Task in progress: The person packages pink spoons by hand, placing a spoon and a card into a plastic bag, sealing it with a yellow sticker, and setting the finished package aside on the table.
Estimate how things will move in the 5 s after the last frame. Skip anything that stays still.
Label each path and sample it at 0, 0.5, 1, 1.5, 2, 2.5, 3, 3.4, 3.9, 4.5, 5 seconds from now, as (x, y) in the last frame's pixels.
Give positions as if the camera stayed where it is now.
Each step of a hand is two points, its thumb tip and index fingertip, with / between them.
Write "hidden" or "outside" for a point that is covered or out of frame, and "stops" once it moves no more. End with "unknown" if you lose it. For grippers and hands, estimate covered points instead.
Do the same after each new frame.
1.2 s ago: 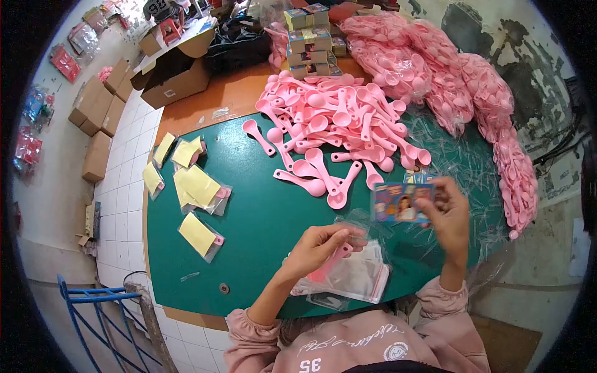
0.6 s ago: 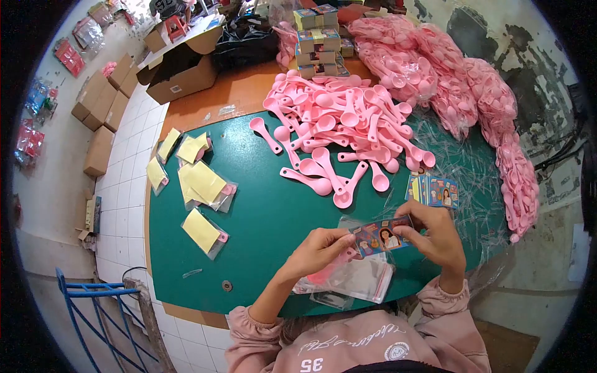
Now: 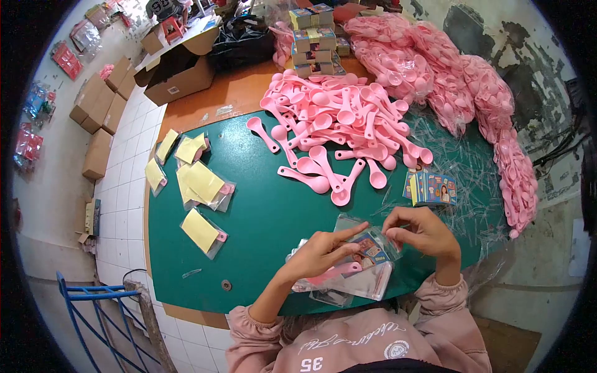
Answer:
printed card with yellow back: (367, 252) (363, 254) (357, 261) (356, 260) (356, 255) (346, 247) (336, 240) (333, 237) (334, 230) (332, 232) (333, 235)
clear plastic bag with pink spoon: (341, 267) (343, 267) (343, 272) (343, 269) (350, 258) (321, 257) (340, 243) stops
left hand: (360, 247)/(366, 221) (359, 247)/(364, 223) (360, 256)/(363, 240) (348, 262)/(343, 258) (368, 261)/(349, 242) (379, 270)/(374, 266) (337, 274)/(346, 254) (340, 278)/(344, 262) (315, 284)/(302, 259) (322, 284)/(327, 261) (328, 283)/(345, 274)
right hand: (387, 237)/(386, 233) (377, 237)/(370, 232) (376, 264)/(366, 254) (382, 253)/(374, 246) (374, 247)/(370, 242) (366, 261)/(359, 245) (357, 260)/(361, 246) (352, 255)/(349, 237) (336, 292)/(336, 281) (420, 274)/(421, 260) (356, 287)/(354, 265)

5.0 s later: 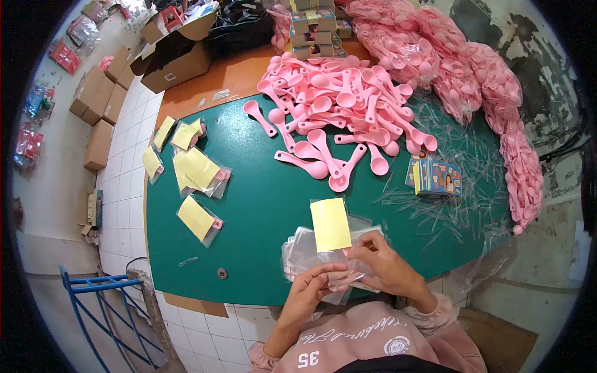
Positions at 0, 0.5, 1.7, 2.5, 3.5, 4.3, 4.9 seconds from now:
printed card with yellow back: (330, 224) (332, 222) (323, 227) (217, 210) stops
clear plastic bag with pink spoon: (333, 233) (334, 227) (325, 231) (220, 215) stops
pink plastic spoon: (377, 159) (377, 159) (377, 159) (389, 181) (375, 220) (349, 252) (326, 263)
clear plastic bag: hidden hidden hidden (337, 239) (324, 255) (338, 255) (331, 255)
left hand: (325, 274)/(342, 265) (331, 265)/(329, 263) (322, 257)/(316, 248) (345, 241)/(336, 220) (325, 240)/(315, 232) (337, 248)/(345, 246) (324, 236)/(337, 236)
right hand: (353, 279)/(351, 256) (355, 260)/(357, 246) (348, 250)/(345, 233) (384, 191)/(383, 174) (391, 212)/(395, 197) (372, 228)/(374, 219) (462, 177)/(467, 173)

